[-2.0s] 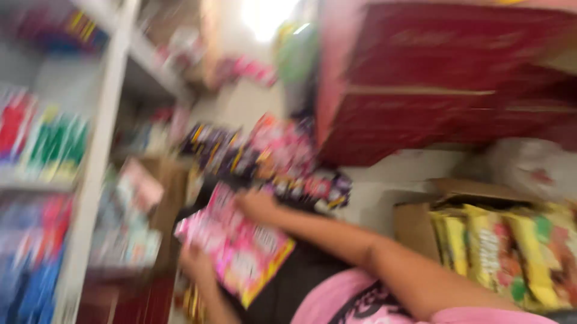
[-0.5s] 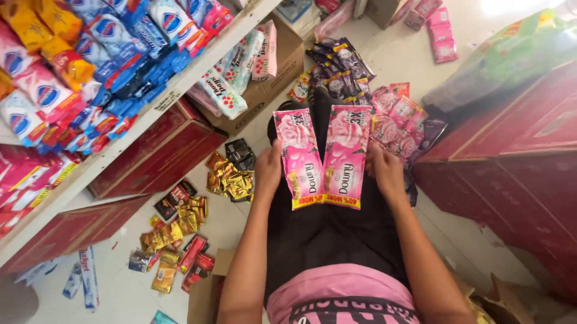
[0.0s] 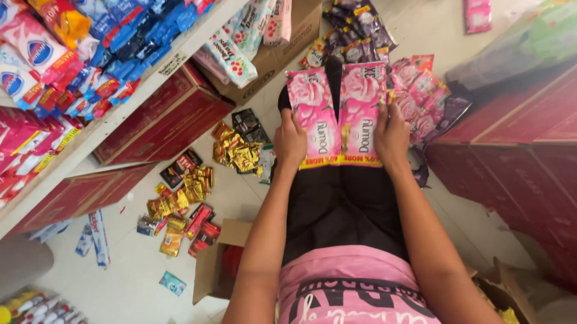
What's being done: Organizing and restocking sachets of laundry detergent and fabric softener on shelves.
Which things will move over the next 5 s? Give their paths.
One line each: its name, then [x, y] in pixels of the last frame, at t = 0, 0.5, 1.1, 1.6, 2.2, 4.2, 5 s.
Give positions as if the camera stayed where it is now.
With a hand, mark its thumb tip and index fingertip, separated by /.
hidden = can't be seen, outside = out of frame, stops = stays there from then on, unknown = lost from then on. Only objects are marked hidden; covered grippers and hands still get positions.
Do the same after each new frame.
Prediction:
pink Downy sachet: [314, 117] [307, 112] [298, 121] [359, 111] [363, 122] hidden hidden
pink Downy sachet: [362, 113] [368, 105] [372, 117] [377, 137] [371, 127] hidden hidden
strip of pink Downy sachets: [417, 97] [417, 97] [417, 97] [417, 97] [417, 97] [417, 97] [458, 101]
left hand: [296, 114]/[293, 117] [290, 112]/[290, 117] [275, 114]/[278, 118] [338, 100]/[340, 108] [357, 117]/[339, 111] outside [285, 73]/[281, 64]
right hand: [383, 107]/[383, 112] [387, 104]/[386, 116] [393, 106]/[389, 112] [387, 114]/[382, 115] [376, 115]/[376, 110] [428, 175]/[425, 178] [453, 131]/[436, 131]

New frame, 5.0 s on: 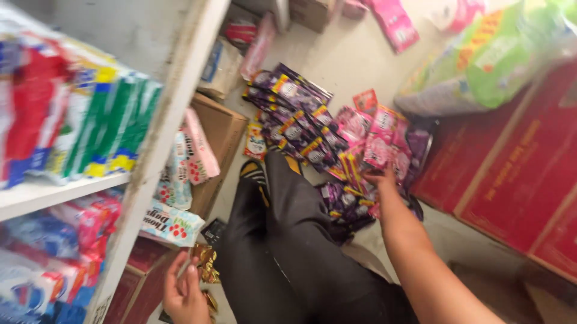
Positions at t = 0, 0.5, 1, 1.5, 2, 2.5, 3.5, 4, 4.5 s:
strip of pink Downy sachets: [385, 146] [389, 277] outside outside outside outside outside outside outside
left hand: [193, 266]/[184, 254] [204, 312]/[205, 296] outside outside outside outside outside outside outside
right hand: [400, 149]/[385, 152] [386, 148]/[383, 143] outside outside outside outside outside/[357, 320] outside outside/[286, 323]

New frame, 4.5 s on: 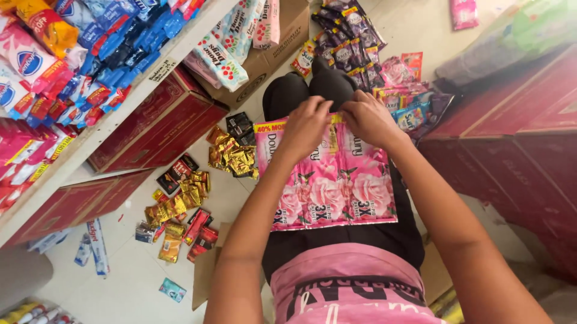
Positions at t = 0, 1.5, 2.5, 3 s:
left hand: [325, 117]/[324, 103] [343, 130]/[339, 116] [336, 145]/[338, 140] [328, 145]/[329, 138]
right hand: [344, 115]/[342, 108] [347, 129]/[348, 114] [353, 148]/[354, 143] [360, 148]/[361, 136]

